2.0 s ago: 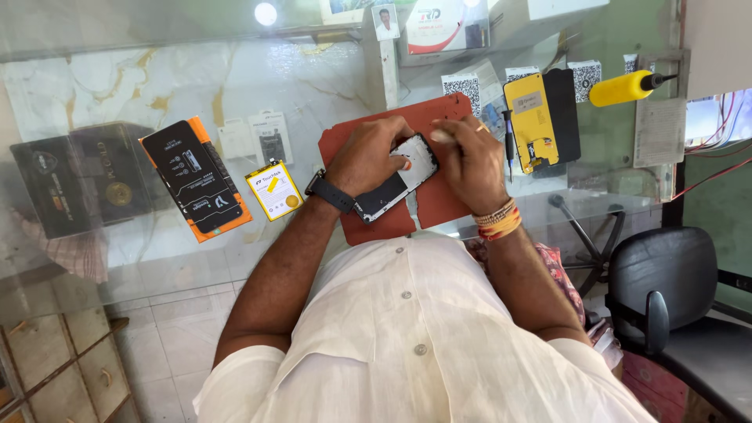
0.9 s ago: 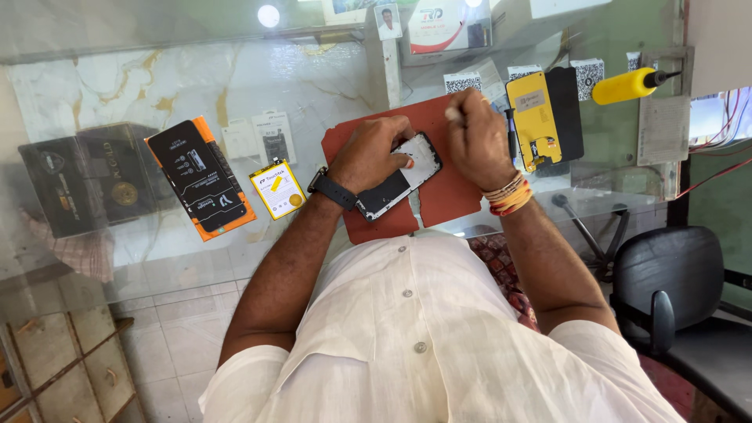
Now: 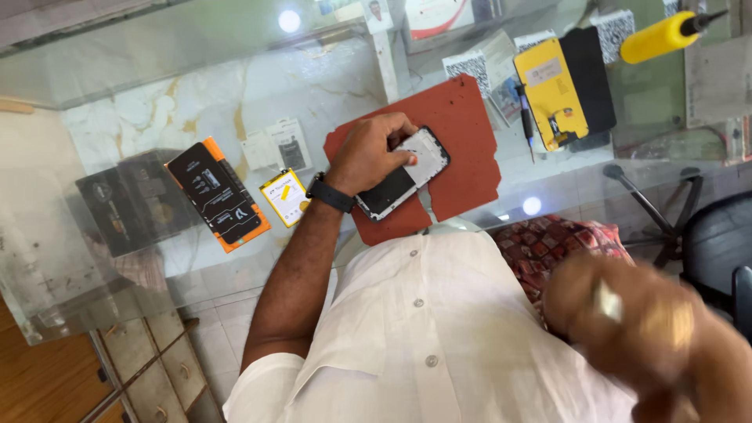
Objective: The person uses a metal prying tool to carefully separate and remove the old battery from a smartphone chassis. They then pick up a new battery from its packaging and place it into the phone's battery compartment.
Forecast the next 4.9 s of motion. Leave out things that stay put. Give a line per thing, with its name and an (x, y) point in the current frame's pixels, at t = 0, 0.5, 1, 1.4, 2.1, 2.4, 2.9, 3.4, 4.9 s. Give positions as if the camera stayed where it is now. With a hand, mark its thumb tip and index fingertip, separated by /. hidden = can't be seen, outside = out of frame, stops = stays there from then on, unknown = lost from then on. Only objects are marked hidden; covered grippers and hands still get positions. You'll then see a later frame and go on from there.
black and silver smartphone chassis: (402, 174) (460, 141) (441, 111) (436, 113) (431, 89) (428, 87) (427, 106) (418, 116) (399, 175)
thin metal prying tool: (519, 159) (535, 111) (517, 74) (511, 77) (514, 48) (511, 43) (513, 67) (500, 82) (453, 110)
left hand: (414, 161)/(410, 138) (472, 125)/(477, 93) (457, 94)/(461, 58) (451, 96)/(457, 60) (447, 70)/(452, 34) (445, 66)/(450, 30) (445, 87)/(451, 47) (434, 95)/(439, 58) (413, 157)/(411, 123)
right hand: (559, 321)/(563, 322) (514, 105)/(518, 93) (494, 63)/(505, 57) (486, 65)/(497, 62) (483, 37)/(493, 30) (482, 31)/(492, 25) (484, 55)/(494, 48) (470, 67)/(480, 61) (447, 117)/(448, 110)

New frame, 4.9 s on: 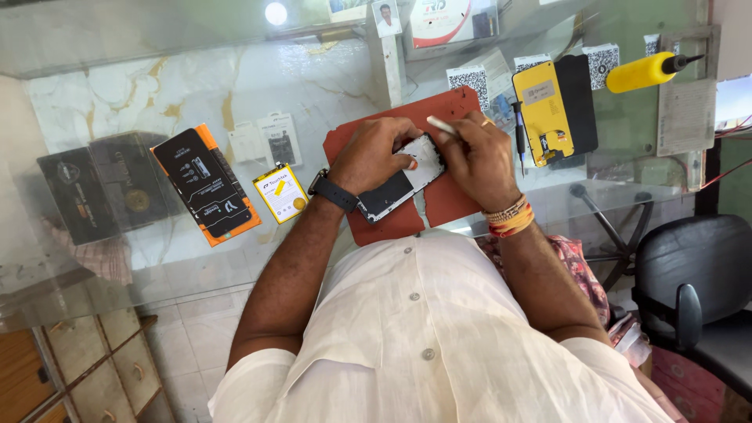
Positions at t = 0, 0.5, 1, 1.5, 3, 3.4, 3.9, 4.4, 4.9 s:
black and silver smartphone chassis: (401, 180) (376, 210) (365, 208) (370, 206) (465, 197) (467, 190) (457, 173) (466, 164) (467, 162)
thin metal prying tool: (452, 130) (401, 167) (391, 167) (448, 134) (551, 181) (543, 160) (484, 139) (491, 139) (492, 132)
left hand: (414, 165)/(414, 137) (390, 196)/(376, 177) (379, 193)/(368, 172) (382, 191)/(371, 173) (442, 183)/(434, 156) (441, 173)/(441, 151) (412, 142)/(433, 136) (436, 138)/(442, 117) (435, 136)/(442, 116)
right hand: (447, 136)/(448, 130) (406, 173)/(413, 168) (388, 167)/(395, 158) (433, 132)/(430, 151) (536, 180)/(529, 185) (521, 151)/(501, 155) (452, 144)/(452, 134) (463, 134)/(467, 128) (463, 129)/(466, 123)

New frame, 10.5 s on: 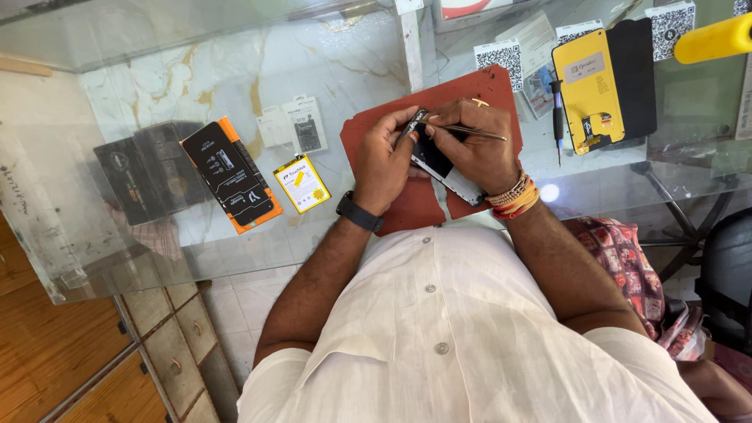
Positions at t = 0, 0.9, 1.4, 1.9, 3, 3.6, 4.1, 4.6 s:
black and silver smartphone chassis: (447, 157) (450, 159) (451, 161) (452, 162) (449, 163) (446, 166) (447, 167) (436, 182)
thin metal prying tool: (464, 129) (471, 128) (474, 126) (472, 126) (470, 127) (466, 131) (467, 128) (433, 145)
left hand: (412, 133)/(417, 108) (411, 138)/(421, 110) (412, 139)/(422, 111) (412, 140)/(422, 109) (409, 143)/(420, 110) (407, 145)/(417, 112) (407, 146)/(416, 113) (397, 161)/(409, 137)
right hand: (431, 129)/(436, 124) (437, 126)/(442, 121) (441, 121)/(446, 117) (441, 125)/(445, 119) (434, 125)/(441, 123) (431, 127)/(438, 127) (435, 123)/(440, 124) (424, 139)/(412, 132)

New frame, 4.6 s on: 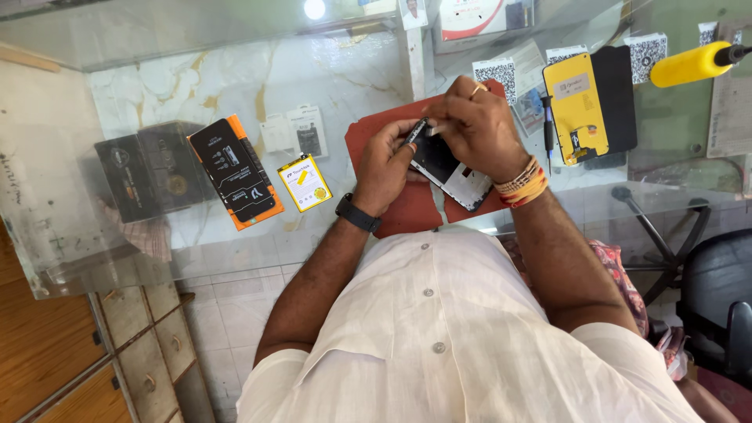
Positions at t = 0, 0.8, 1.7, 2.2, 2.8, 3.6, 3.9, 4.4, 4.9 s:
black and silver smartphone chassis: (449, 165) (432, 173) (430, 171) (431, 169) (425, 169) (429, 166) (435, 171) (440, 158) (436, 159)
thin metal prying tool: (451, 122) (427, 143) (418, 150) (456, 143) (405, 151) (447, 146) (511, 106) (471, 112) (462, 125)
left hand: (413, 143)/(424, 122) (397, 153)/(410, 129) (403, 144)/(410, 130) (404, 142)/(409, 129) (402, 145)/(408, 124) (405, 141)/(412, 123) (411, 134)/(416, 124) (420, 119)/(420, 114) (418, 122)/(421, 111)
right hand: (442, 117)/(432, 109) (414, 121)/(420, 117) (408, 124)/(416, 119) (431, 123)/(435, 118) (410, 127)/(420, 126) (445, 136)/(454, 131) (494, 99)/(502, 124) (455, 113)/(457, 104) (439, 118)/(444, 113)

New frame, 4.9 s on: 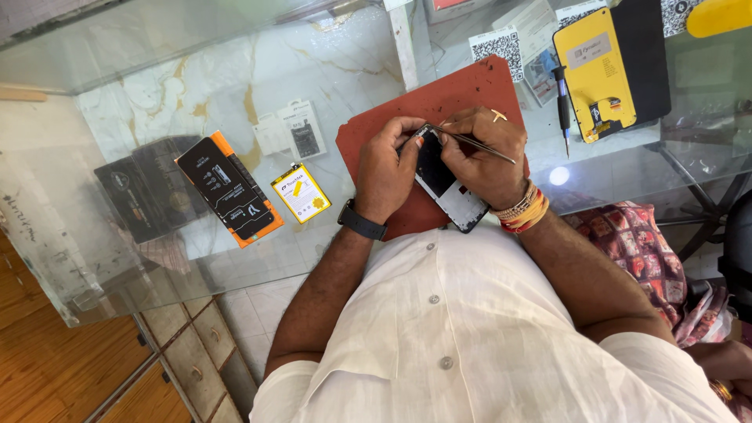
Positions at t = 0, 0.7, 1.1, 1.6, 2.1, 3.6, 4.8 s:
thin metal prying tool: (472, 142) (472, 146) (472, 146) (470, 151) (470, 148) (461, 162) (463, 166)
right hand: (443, 135)/(448, 130) (442, 136)/(447, 131) (443, 135)/(448, 132) (445, 139)/(448, 135) (442, 136)/(445, 132) (435, 149)/(436, 145) (437, 150)/(439, 149)

